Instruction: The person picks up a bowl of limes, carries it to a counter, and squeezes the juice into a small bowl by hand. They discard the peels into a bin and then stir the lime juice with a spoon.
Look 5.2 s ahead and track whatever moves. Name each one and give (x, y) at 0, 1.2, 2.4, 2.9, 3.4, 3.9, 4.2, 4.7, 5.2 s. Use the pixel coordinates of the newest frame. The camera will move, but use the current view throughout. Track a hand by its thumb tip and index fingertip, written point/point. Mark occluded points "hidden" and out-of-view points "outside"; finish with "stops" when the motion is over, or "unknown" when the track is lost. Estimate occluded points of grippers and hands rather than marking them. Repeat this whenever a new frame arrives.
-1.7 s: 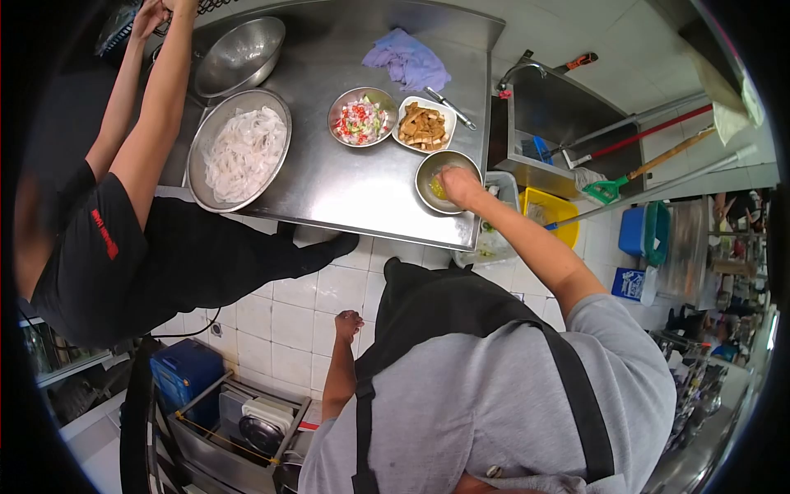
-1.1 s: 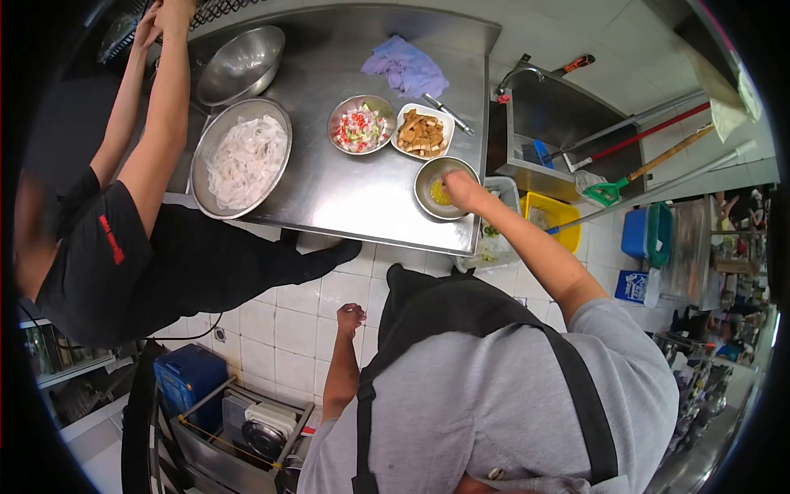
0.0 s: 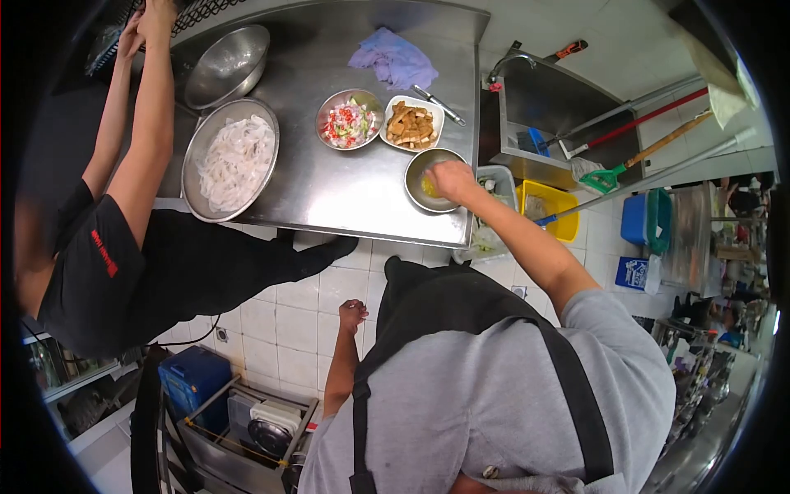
left hand: (361, 303)/(359, 301) (368, 320)/(368, 318) (379, 325)/(374, 326) (365, 303)/(361, 303) (365, 301)/(360, 302) (359, 304)/(353, 304) (361, 306)/(362, 312) (355, 293)/(354, 288) (405, 328)/(403, 323)
right hand: (429, 173)/(441, 178) (454, 115)/(451, 110) unknown

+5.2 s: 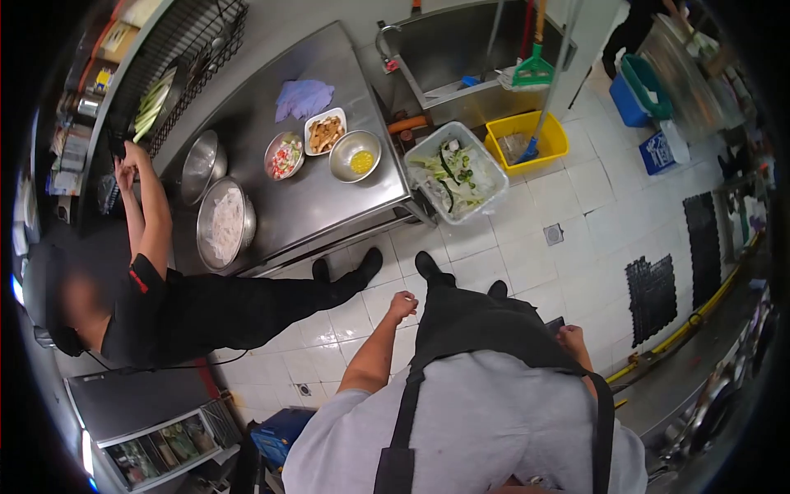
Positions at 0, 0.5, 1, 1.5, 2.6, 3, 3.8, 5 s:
small steel bowl with yellow contents: (355, 157) (355, 157) (355, 157) (355, 157) (354, 157) (351, 158) (571, 137) (709, 118)
left hand: (417, 302)/(415, 299) (442, 298)/(439, 293) (440, 298)/(437, 299) (361, 211)/(362, 209) (340, 189)/(344, 195) (347, 178)/(352, 178) (561, 153)/(559, 151) (710, 126)/(709, 124)
right hand: (560, 328)/(559, 329) (571, 334)/(570, 335) (577, 321)/(574, 322) (569, 306)/(568, 308) (565, 270)/(563, 273) (565, 302)/(560, 306) (677, 254)/(675, 254) unknown

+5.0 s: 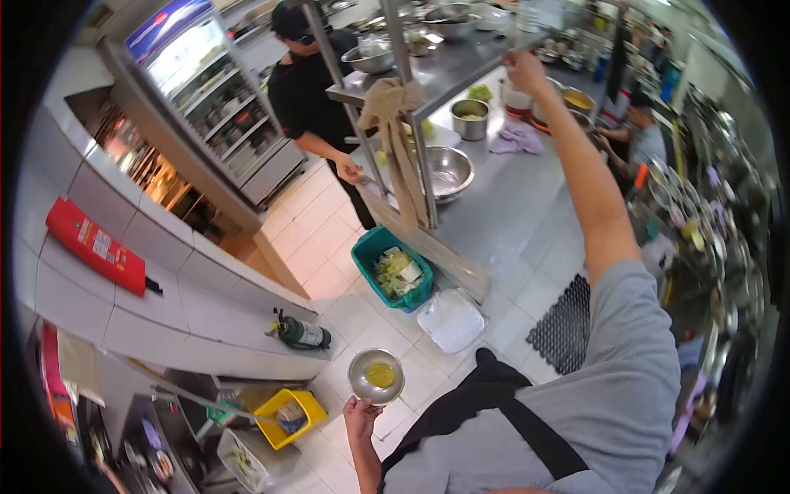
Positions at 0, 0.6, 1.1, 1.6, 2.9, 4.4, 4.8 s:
small steel bowl with yellow contents: (375, 377) (406, 373) (385, 393) (329, 484) outside (173, 482) (170, 481)
metal spoon: hidden hidden hidden (365, 402) outside (174, 478) (173, 478)
left hand: (368, 400)/(366, 399) (412, 397)/(410, 394) (400, 417)/(396, 415) outside outside (181, 491)/(181, 492) (178, 491)/(179, 493)
right hand: (506, 66)/(505, 62) (498, 41)/(497, 37) (548, 108)/(543, 103) (383, 398)/(385, 396) outside (172, 470)/(173, 472) (171, 469)/(172, 472)

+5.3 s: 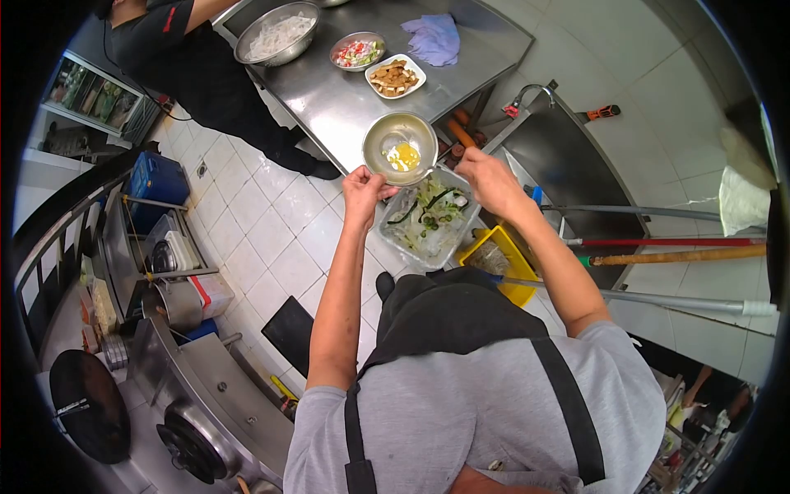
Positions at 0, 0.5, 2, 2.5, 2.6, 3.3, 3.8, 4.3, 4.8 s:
small steel bowl with yellow contents: (400, 148) (409, 155) (411, 153) (417, 153) (416, 153) (416, 155) (414, 156) (419, 158) (420, 157)
metal spoon: (449, 156) (426, 161) (454, 193) (434, 158) (432, 164) (434, 188) (450, 175) (435, 175) (429, 178)
left hand: (383, 175)/(381, 177) (389, 181)/(389, 181) (392, 179)/(392, 180) (397, 180)/(395, 182) stops
right hand: (472, 176)/(461, 171) (456, 171)/(447, 166) (472, 204)/(463, 196) (462, 173)/(452, 165) (461, 178)/(450, 169) (462, 200)/(451, 193) (479, 191)/(470, 185) (463, 188)/(452, 180) (459, 191)/(448, 183)

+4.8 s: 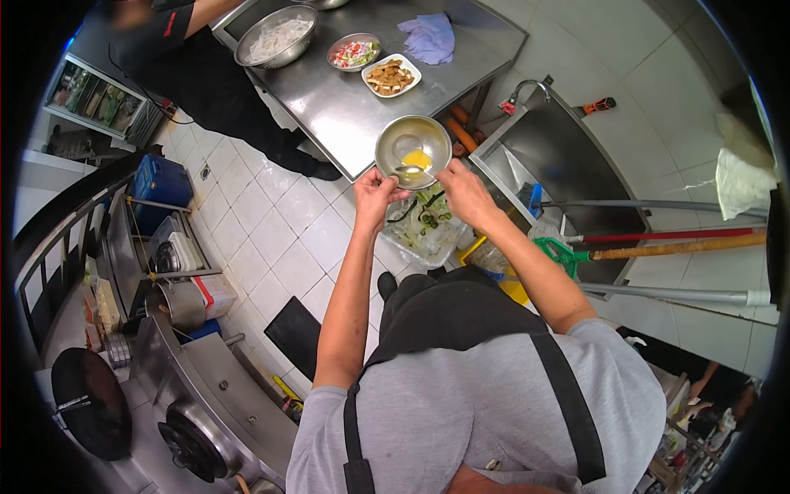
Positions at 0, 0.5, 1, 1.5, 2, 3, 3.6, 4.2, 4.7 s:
small steel bowl with yellow contents: (413, 152) (414, 150) (411, 149) (405, 151) (375, 139) (340, 104) stops
metal spoon: (422, 172) (430, 152) (430, 175) (448, 191) (465, 203) (360, 114) (355, 117) (353, 122) hidden
left hand: (395, 177)/(393, 179) (395, 175)/(393, 177) (393, 176)/(390, 179) (387, 176)/(383, 179) (361, 159)/(358, 161) (323, 117)/(321, 120) (322, 116)/(321, 118) (325, 184)/(325, 186) (445, 317)/(446, 316)
right hand: (452, 184)/(441, 177) (463, 176)/(452, 166) (462, 191)/(450, 183) (472, 206)/(462, 200) (482, 214)/(480, 209) (351, 121)/(350, 112) (355, 121)/(362, 103) (441, 297)/(448, 290) (497, 407)/(502, 401)

